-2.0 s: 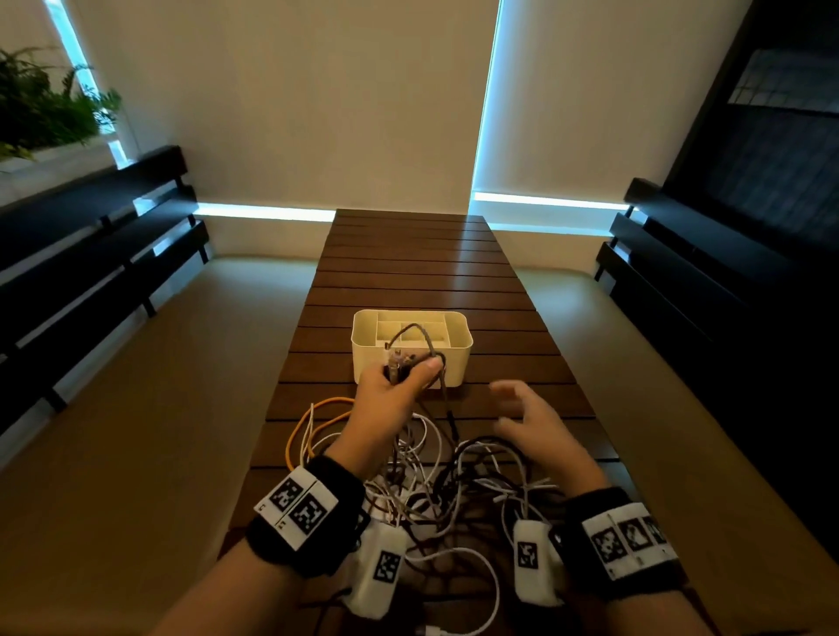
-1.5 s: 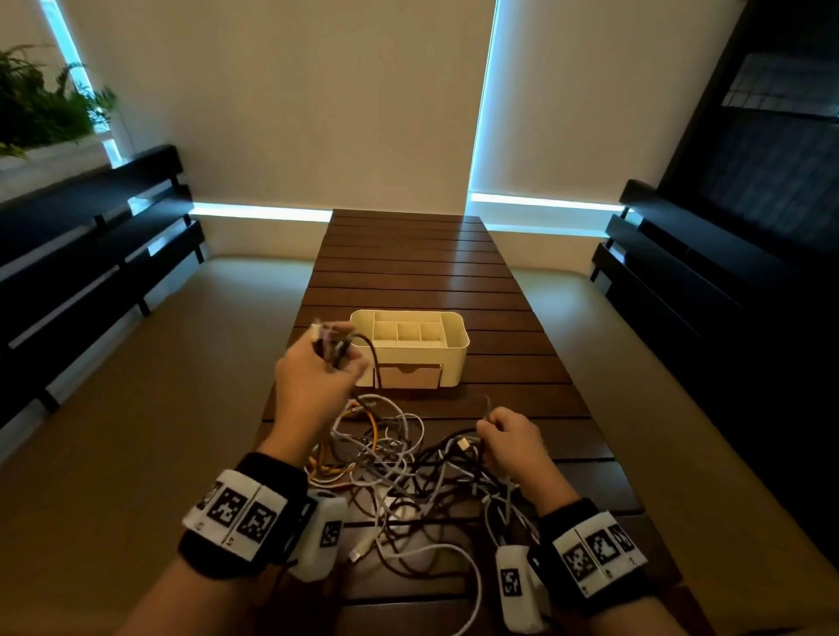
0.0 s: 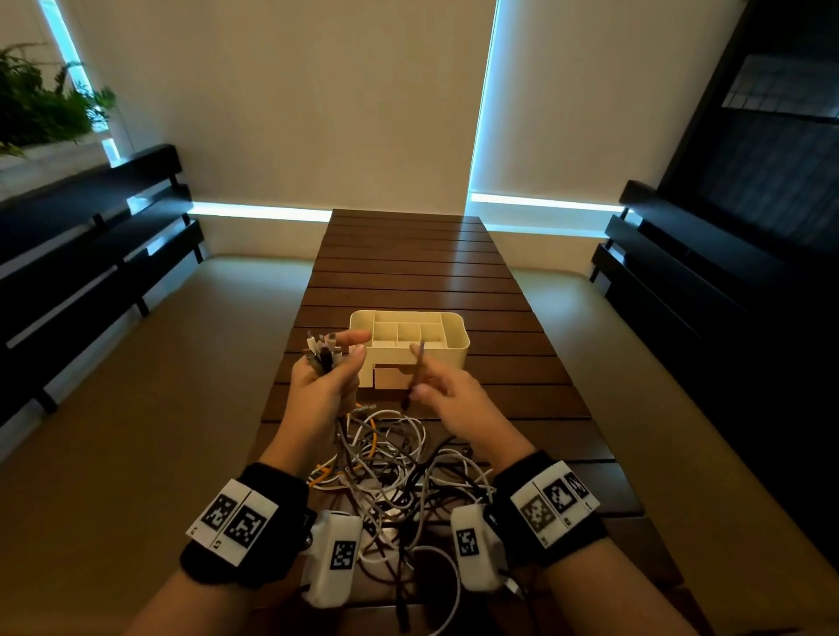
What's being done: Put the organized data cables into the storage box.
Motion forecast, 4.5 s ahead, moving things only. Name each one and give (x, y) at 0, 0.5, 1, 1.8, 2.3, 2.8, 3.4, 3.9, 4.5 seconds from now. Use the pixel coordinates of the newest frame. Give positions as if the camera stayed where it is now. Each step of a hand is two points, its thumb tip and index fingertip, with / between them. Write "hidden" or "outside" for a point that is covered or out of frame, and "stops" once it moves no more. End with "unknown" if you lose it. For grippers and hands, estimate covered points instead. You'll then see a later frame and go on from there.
bunch of black, white and orange data cables: (388, 466) (385, 464) (373, 455) (401, 468) (392, 461) (402, 466) (411, 470) (407, 474) (408, 478)
left hand: (360, 349)/(371, 336) (349, 349)/(363, 341) (256, 331)/(267, 323) (438, 389)/(457, 386) (307, 337)/(313, 327) (414, 401)/(411, 414) (431, 384)/(422, 353) (424, 364)/(431, 388) (437, 409)/(432, 410)
right hand: (416, 384)/(408, 343) (430, 482)/(434, 477) (595, 398)/(586, 409) (476, 369)/(452, 374) (536, 443)/(538, 454) (540, 368)/(532, 381) (438, 381)/(429, 383) (415, 400)/(420, 407) (432, 374)/(424, 378)

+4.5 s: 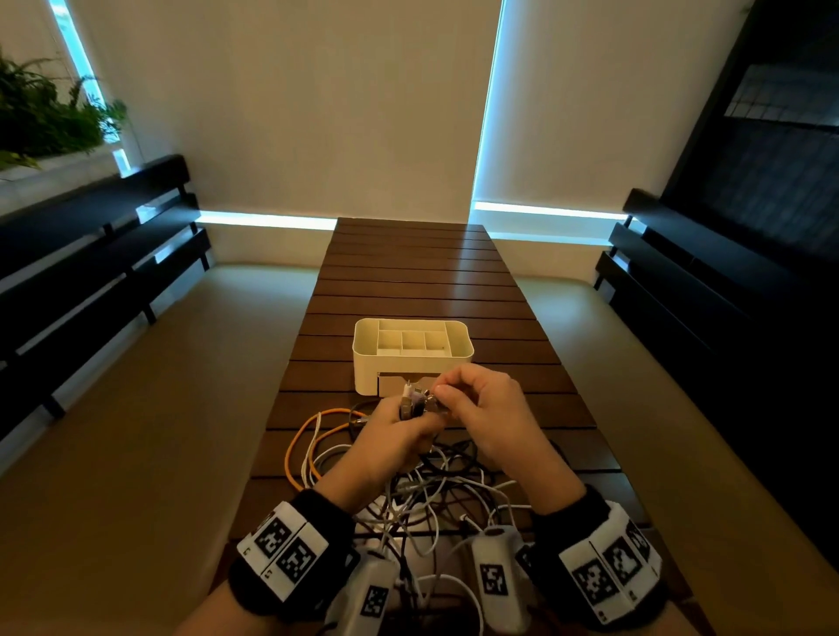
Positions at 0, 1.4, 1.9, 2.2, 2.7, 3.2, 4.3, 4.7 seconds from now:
bunch of black, white and orange data cables: (413, 488) (414, 486) (383, 468) (414, 488) (398, 464) (388, 456) (391, 470) (400, 475)
left hand: (442, 419)/(437, 420) (450, 391)/(455, 376) (289, 311)/(286, 314) (461, 421)/(455, 369) (382, 324)/(378, 350) (280, 302)/(295, 329) (348, 346)/(343, 326) (377, 350)/(387, 378)
right hand: (437, 384)/(428, 388) (448, 405)/(453, 420) (514, 439)/(524, 466) (462, 426)/(468, 449) (478, 427)/(490, 445) (500, 432)/(500, 448) (442, 589)/(411, 551) (498, 380)/(473, 387)

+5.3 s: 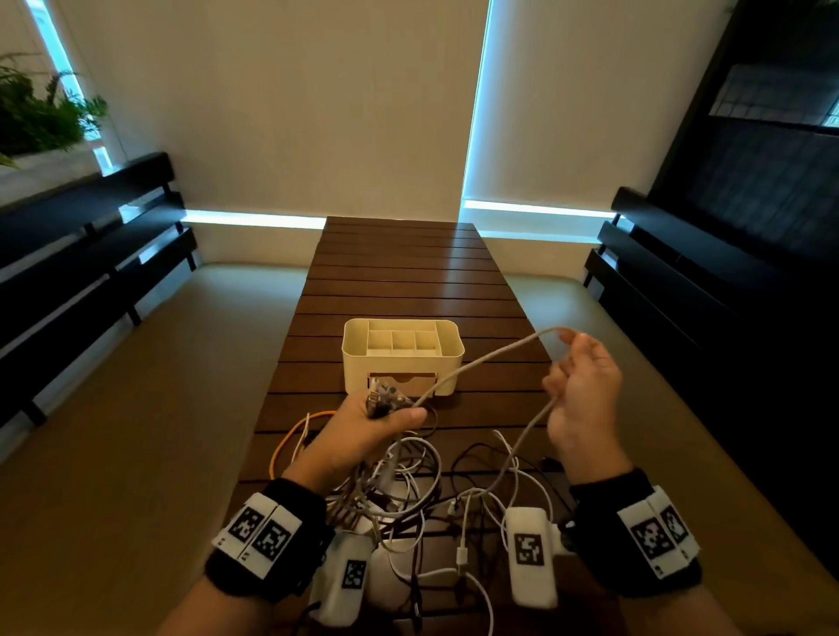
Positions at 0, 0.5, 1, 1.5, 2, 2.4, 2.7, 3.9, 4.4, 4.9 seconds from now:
bunch of black, white and orange data cables: (396, 483) (386, 471) (387, 470) (387, 466) (386, 466) (399, 480) (389, 465) (399, 455) (387, 456) (377, 446)
left hand: (427, 410)/(407, 426) (360, 355)/(361, 355) (354, 353)/(352, 339) (337, 337)/(350, 335) (327, 329)/(325, 339) (440, 402)/(448, 383) (340, 317)/(348, 332) (372, 323)/(384, 334) (376, 341)/(382, 357) (294, 309)/(313, 328)
right hand: (581, 334)/(556, 332) (553, 393)/(533, 399) (485, 454)/(480, 475) (472, 473)/(475, 502) (471, 470)/(476, 498) (459, 405)/(456, 430) (469, 423)/(475, 447) (456, 410)/(462, 431) (530, 337)/(517, 352) (605, 327)/(600, 339)

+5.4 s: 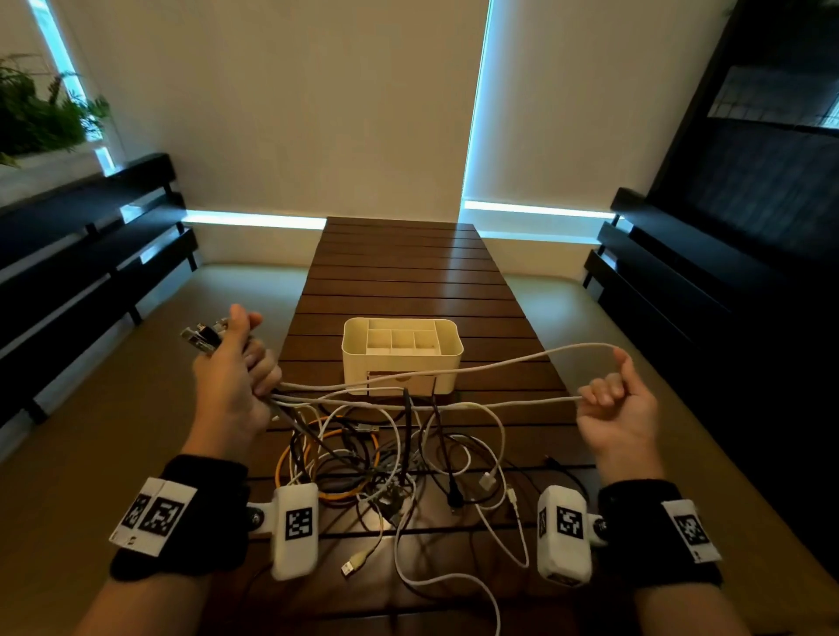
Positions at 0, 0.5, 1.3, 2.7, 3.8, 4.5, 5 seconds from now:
bunch of black, white and orange data cables: (371, 443) (368, 449) (374, 472) (336, 446) (366, 478) (379, 480) (377, 471)
left hand: (234, 305)/(261, 320) (241, 314)/(276, 349) (340, 307)/(347, 349) (153, 161)/(183, 189) (340, 313)/(348, 332) (380, 328)/(394, 341) (310, 280)/(330, 322)
right hand: (625, 363)/(616, 349) (656, 374)/(659, 352) (340, 395)/(341, 382) (575, 461)/(569, 442) (556, 241)/(542, 268) (387, 411)/(418, 445) (404, 435)/(423, 461)

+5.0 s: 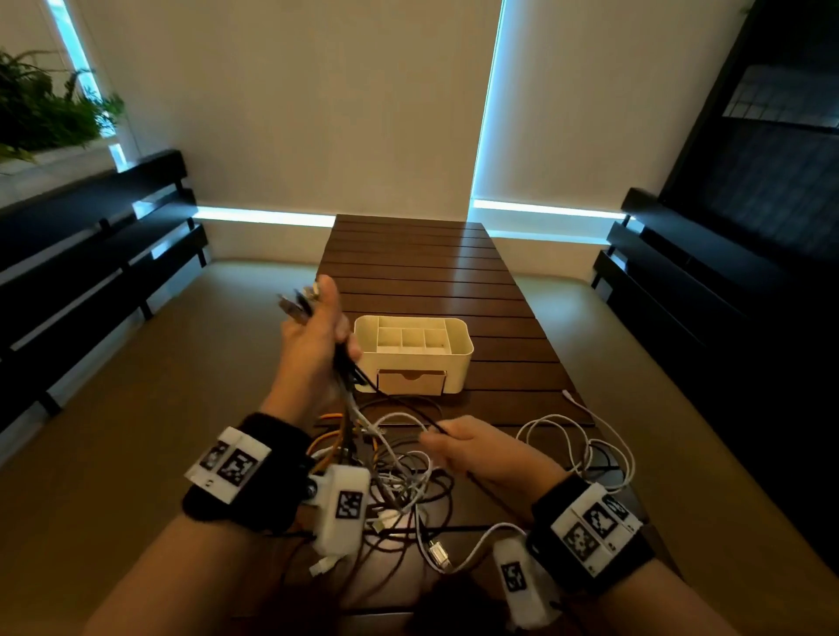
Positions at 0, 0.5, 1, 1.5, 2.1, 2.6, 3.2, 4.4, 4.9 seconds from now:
bunch of black, white and orange data cables: (391, 469) (387, 463) (400, 474) (359, 450) (356, 456) (357, 457) (371, 418) (384, 309) (362, 312)
left hand: (326, 278)/(345, 320) (377, 301)/(368, 321) (439, 368)/(435, 371) (180, 254)/(197, 266) (228, 277)/(225, 291) (283, 306)/(286, 336) (328, 60)/(335, 104) unknown
right hand: (416, 433)/(436, 460) (503, 411)/(508, 442) (457, 412)/(479, 431) (591, 452)/(595, 474) (531, 390)/(538, 346) (512, 600)/(498, 568) (506, 427)/(511, 399) (422, 393)/(422, 374) (482, 470)/(490, 449)

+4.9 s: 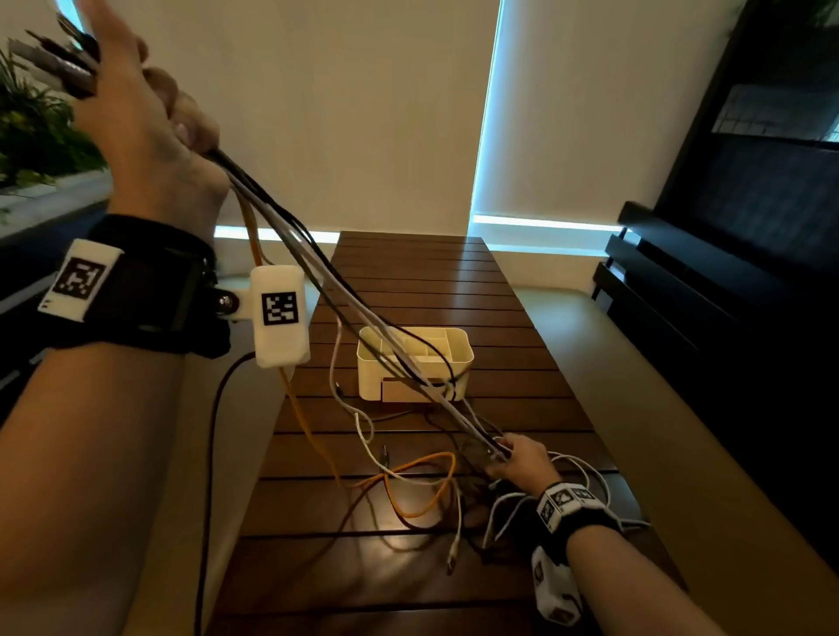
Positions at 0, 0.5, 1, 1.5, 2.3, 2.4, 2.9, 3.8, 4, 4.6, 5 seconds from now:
bunch of black, white and orange data cables: (367, 321) hidden hidden hidden (424, 401) (426, 404) (367, 431) (406, 464) (374, 445) (379, 441) (437, 392)

